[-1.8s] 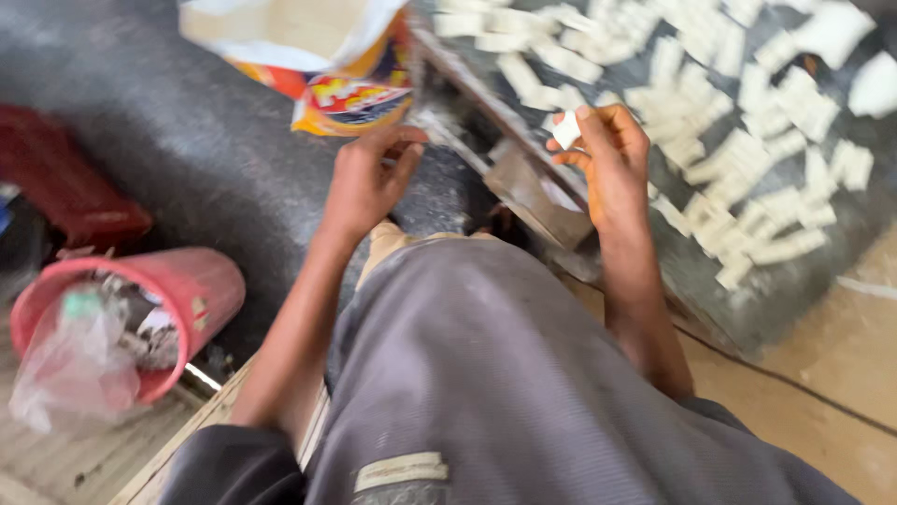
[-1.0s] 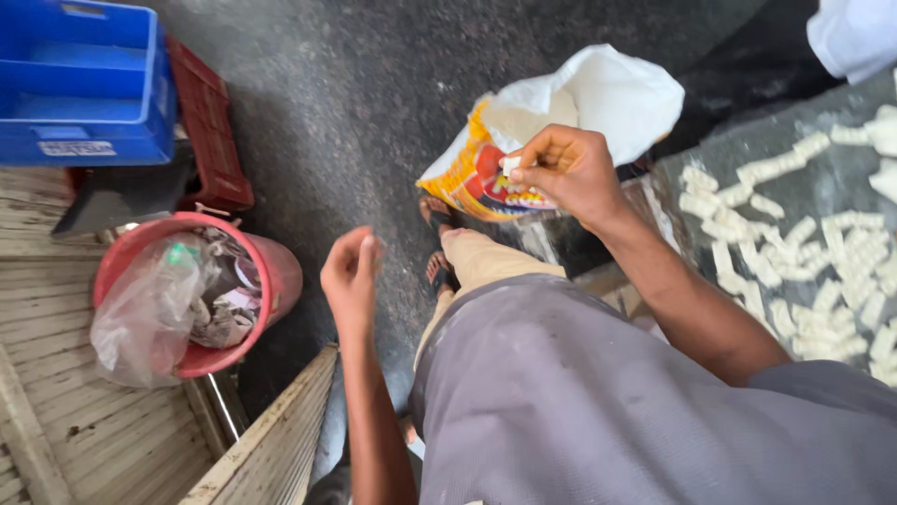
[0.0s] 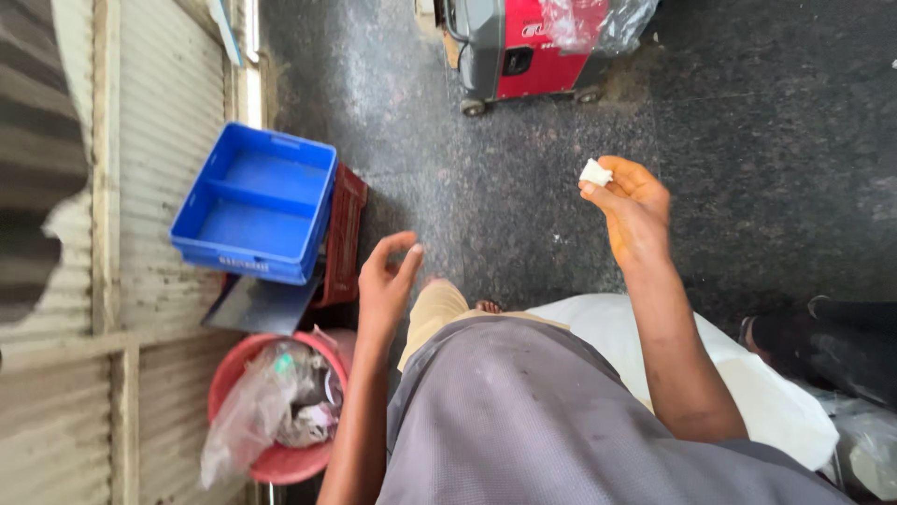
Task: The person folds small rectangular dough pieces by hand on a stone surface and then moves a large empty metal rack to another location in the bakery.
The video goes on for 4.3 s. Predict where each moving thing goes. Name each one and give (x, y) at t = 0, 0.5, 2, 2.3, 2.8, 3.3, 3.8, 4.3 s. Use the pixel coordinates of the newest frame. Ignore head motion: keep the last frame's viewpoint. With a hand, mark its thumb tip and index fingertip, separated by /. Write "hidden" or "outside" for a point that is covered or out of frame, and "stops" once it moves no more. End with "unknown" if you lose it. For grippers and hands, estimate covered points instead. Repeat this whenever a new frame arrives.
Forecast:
small white dough piece: (596, 173) outside hidden hidden hidden hidden hidden hidden
left hand: (418, 247)/(413, 235) (338, 69)/(342, 69) outside outside outside outside outside outside
right hand: (589, 187)/(599, 164) outside outside outside outside outside outside outside

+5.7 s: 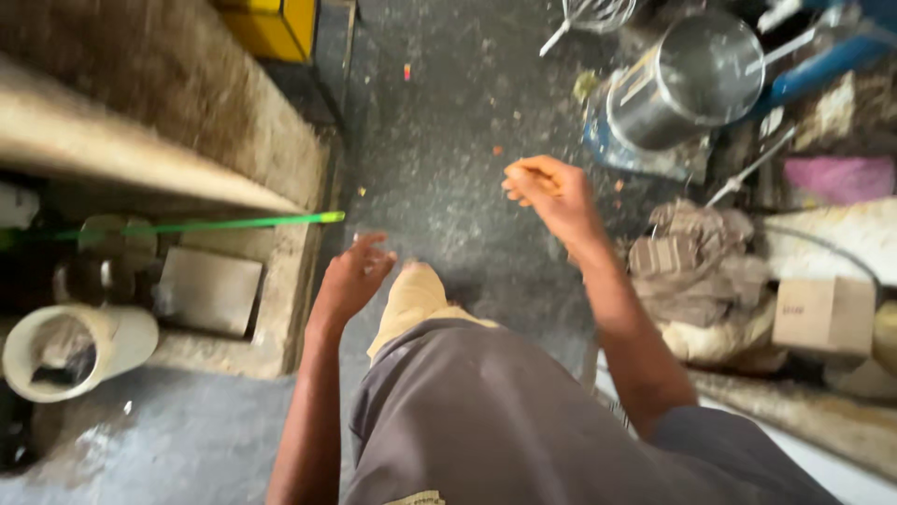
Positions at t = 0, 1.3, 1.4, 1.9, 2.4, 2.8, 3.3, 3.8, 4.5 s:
left hand: (392, 258)/(380, 237) outside outside outside outside outside outside outside outside
right hand: (518, 179)/(512, 174) outside outside outside outside outside outside outside outside

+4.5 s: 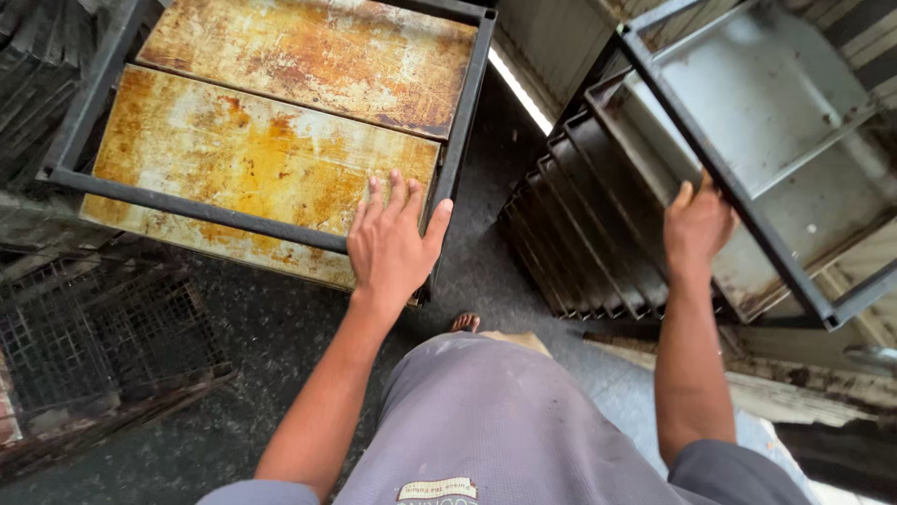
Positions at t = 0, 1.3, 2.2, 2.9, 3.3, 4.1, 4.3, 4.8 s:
deep silver baking pan: (743, 101) (597, 218) (346, 24) (327, 68) (316, 95) hidden hidden hidden
tall dark metal rack with empty grey trays: (708, 196) (852, 167) (684, 200) (717, 300) (614, 348) outside outside outside
left hand: (444, 204)/(414, 179) (534, 209)/(508, 184) (358, 105)/(336, 113) (685, 340)/(662, 308) (565, 298)/(567, 280) outside outside outside
right hand: (682, 183)/(707, 162) (620, 313)/(609, 277) (713, 257)/(738, 297) (782, 277)/(778, 310) (674, 313)/(669, 342) outside outside outside

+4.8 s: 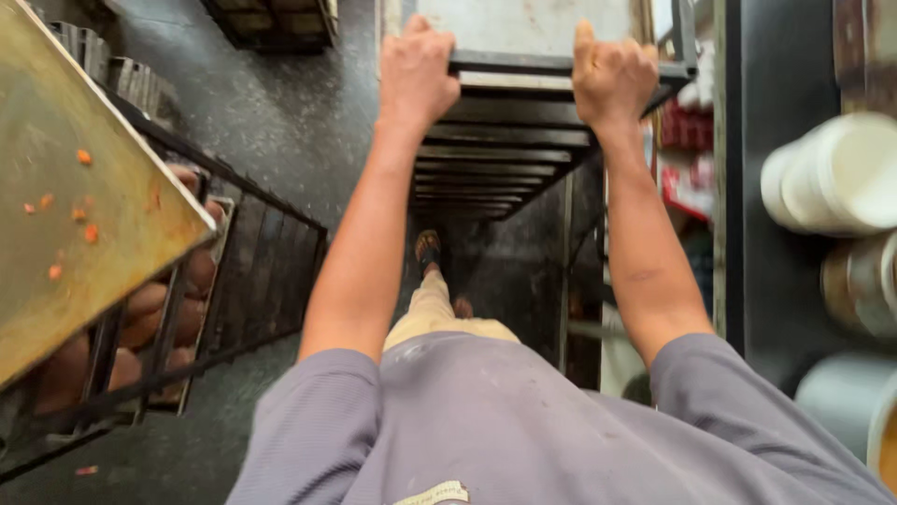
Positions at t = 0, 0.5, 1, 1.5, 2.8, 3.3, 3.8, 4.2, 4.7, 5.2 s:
tall dark metal rack with empty grey trays: (519, 91) (490, 309) outside outside outside outside outside outside outside outside
left hand: (446, 62)/(447, 53) (420, 318)/(409, 320) (301, 440)/(316, 440) outside outside outside outside outside outside outside
right hand: (590, 20)/(598, 55) (564, 300)/(566, 335) outside outside outside outside outside outside outside outside

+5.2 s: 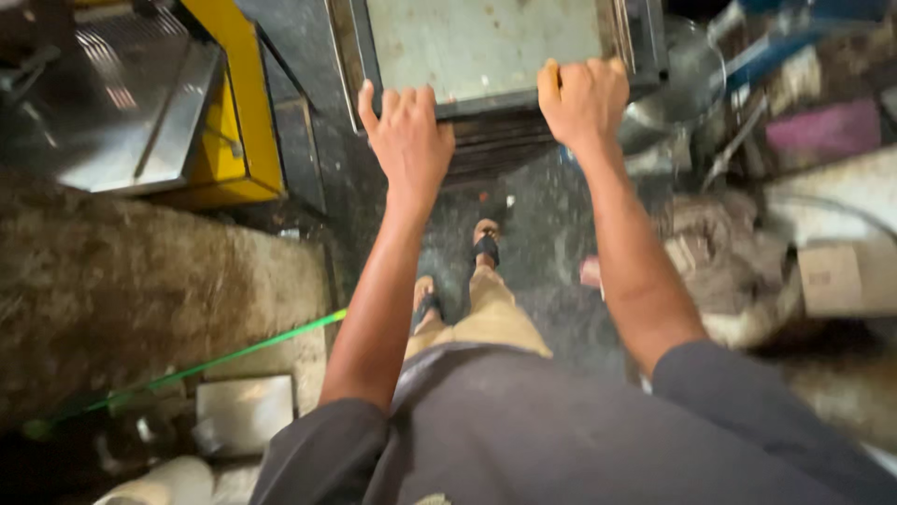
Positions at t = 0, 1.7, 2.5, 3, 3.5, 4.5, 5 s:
tall dark metal rack with empty grey trays: (498, 70) outside outside outside outside outside outside
left hand: (435, 102)/(426, 101) outside outside outside outside outside outside

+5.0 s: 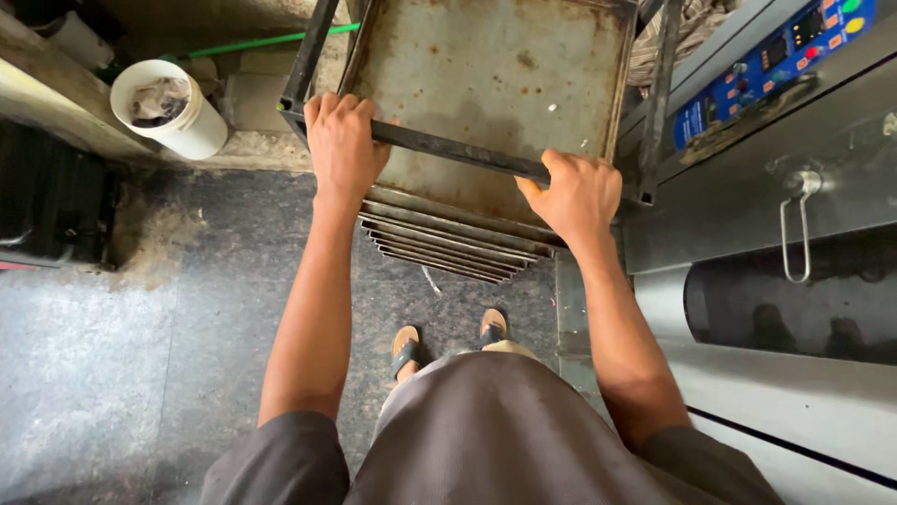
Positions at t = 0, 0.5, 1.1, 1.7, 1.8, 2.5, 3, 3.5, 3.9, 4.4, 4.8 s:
tall dark metal rack with empty grey trays: (476, 133) (476, 142) (471, 159) (466, 162) (466, 163) (464, 172) (471, 175) (476, 174) (474, 168) (477, 154) (481, 147)
right hand: (518, 181)/(551, 175) (524, 179)/(552, 181) (524, 182)/(551, 184) (526, 183)/(550, 181) (527, 183)/(550, 181) (532, 182)/(554, 181) (533, 178)/(557, 187) (533, 178)/(557, 183) (534, 170)/(556, 182) stops

